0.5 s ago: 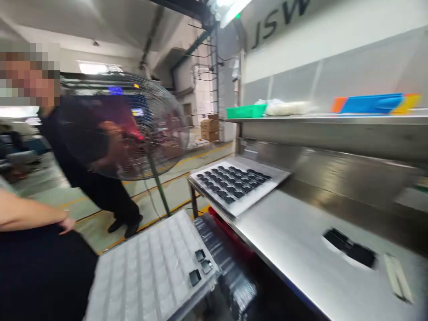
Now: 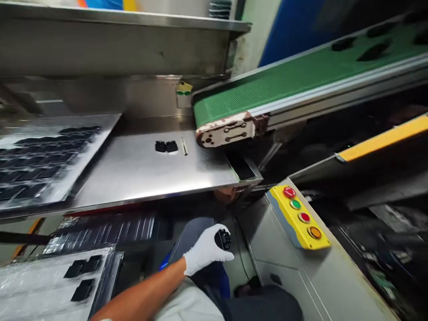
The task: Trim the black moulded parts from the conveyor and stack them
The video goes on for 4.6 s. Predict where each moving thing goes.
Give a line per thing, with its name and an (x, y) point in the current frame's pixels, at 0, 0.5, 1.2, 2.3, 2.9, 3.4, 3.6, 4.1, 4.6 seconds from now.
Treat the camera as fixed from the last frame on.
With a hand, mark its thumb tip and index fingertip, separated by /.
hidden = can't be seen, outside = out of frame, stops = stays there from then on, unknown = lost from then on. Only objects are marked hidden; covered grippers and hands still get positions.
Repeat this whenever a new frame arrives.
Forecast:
orange air blow gun: hidden hidden (256, 288) (270, 297) (257, 298) hidden hidden hidden hidden
black moulded part: (223, 239) (226, 252) (221, 245) (227, 231) (227, 252) (260, 292) (267, 300) (244, 281) (248, 295)
left hand: (231, 257)/(228, 237) (221, 255)/(227, 250) (216, 249)/(225, 245) (230, 247)/(236, 242) (219, 253)/(227, 249) (266, 299)/(259, 301) (273, 302)/(271, 306) (252, 278)/(249, 294) (246, 285)/(253, 268)

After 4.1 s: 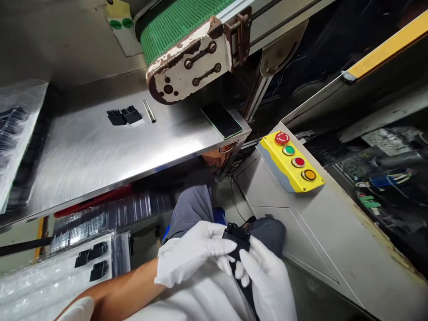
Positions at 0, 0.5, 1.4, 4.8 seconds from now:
black moulded part: (236, 243) (241, 258) (201, 242) hidden
black moulded part: (116, 117) (116, 117) (116, 117) (276, 153)
black moulded part: (132, 114) (132, 114) (132, 114) (305, 169)
left hand: (242, 245)/(242, 256) (236, 251)/(244, 231) (200, 261)/(207, 232) (272, 162)/(288, 141)
right hand: (239, 247)/(232, 234) (244, 255)/(242, 251) unknown

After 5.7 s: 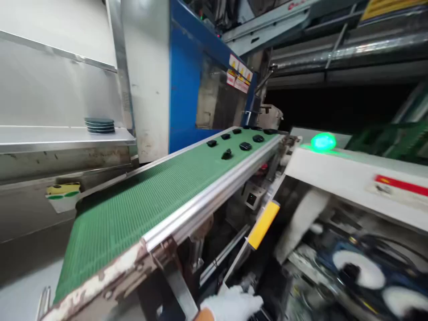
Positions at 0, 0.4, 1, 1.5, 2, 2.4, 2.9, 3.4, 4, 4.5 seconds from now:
slim utility knife: (44, 301) (44, 301) (44, 301) (44, 301) (44, 301) (44, 301) (44, 301) (44, 301) (44, 301) outside
black moulded part: (212, 143) (212, 143) (214, 141) (196, 154) outside hidden hidden hidden hidden hidden
black moulded part: (227, 154) (227, 154) (220, 151) (221, 141) outside hidden hidden hidden outside outside

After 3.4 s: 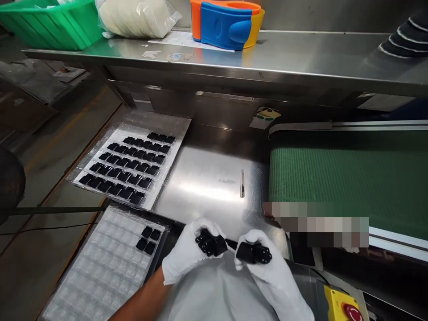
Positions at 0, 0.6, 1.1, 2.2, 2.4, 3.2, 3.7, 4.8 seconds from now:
slim utility knife: (242, 183) (242, 183) (245, 191) (248, 244) (253, 239) (232, 261) (227, 255) (256, 199)
black moulded part: (211, 243) (195, 227) (204, 225) (202, 206) (207, 221) (213, 253) (213, 250) (212, 202)
black moulded part: (253, 253) (222, 207) (222, 207) (222, 207) (222, 207) (222, 207) (222, 207) (224, 204)
left hand: (224, 254)/(215, 235) (201, 236)/(198, 225) (211, 236)/(211, 225) (203, 202)/(203, 195) (217, 228)/(217, 214) (229, 284)/(237, 257) (234, 289)/(230, 252) (208, 207)/(213, 191)
right hand: (242, 256)/(245, 241) (230, 205)/(232, 201) (238, 196)/(240, 198) (247, 243)/(243, 240) (255, 245)/(248, 254) (247, 266)/(226, 243) (262, 262)/(231, 244) (223, 210)/(225, 202)

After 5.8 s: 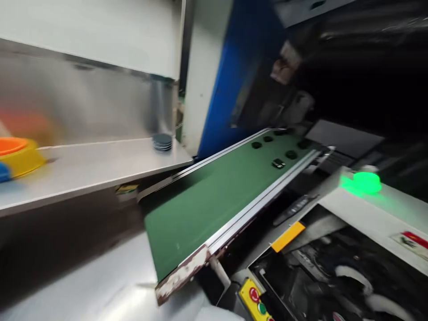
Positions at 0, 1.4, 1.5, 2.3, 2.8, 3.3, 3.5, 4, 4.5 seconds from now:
slim utility knife: (128, 309) (128, 309) (128, 309) (128, 309) (128, 309) (128, 309) (128, 309) (138, 297) outside
black moulded part: (257, 144) (265, 166) (252, 187) hidden hidden hidden outside hidden hidden
black moulded part: (278, 163) (287, 175) (272, 192) hidden hidden outside outside outside outside
left hand: (184, 281)/(181, 280) (265, 172)/(257, 171) (250, 193)/(241, 194) outside outside outside outside outside outside
right hand: outside (268, 181)/(264, 181) (252, 198)/(246, 198) outside outside outside outside (137, 313)/(140, 301) outside

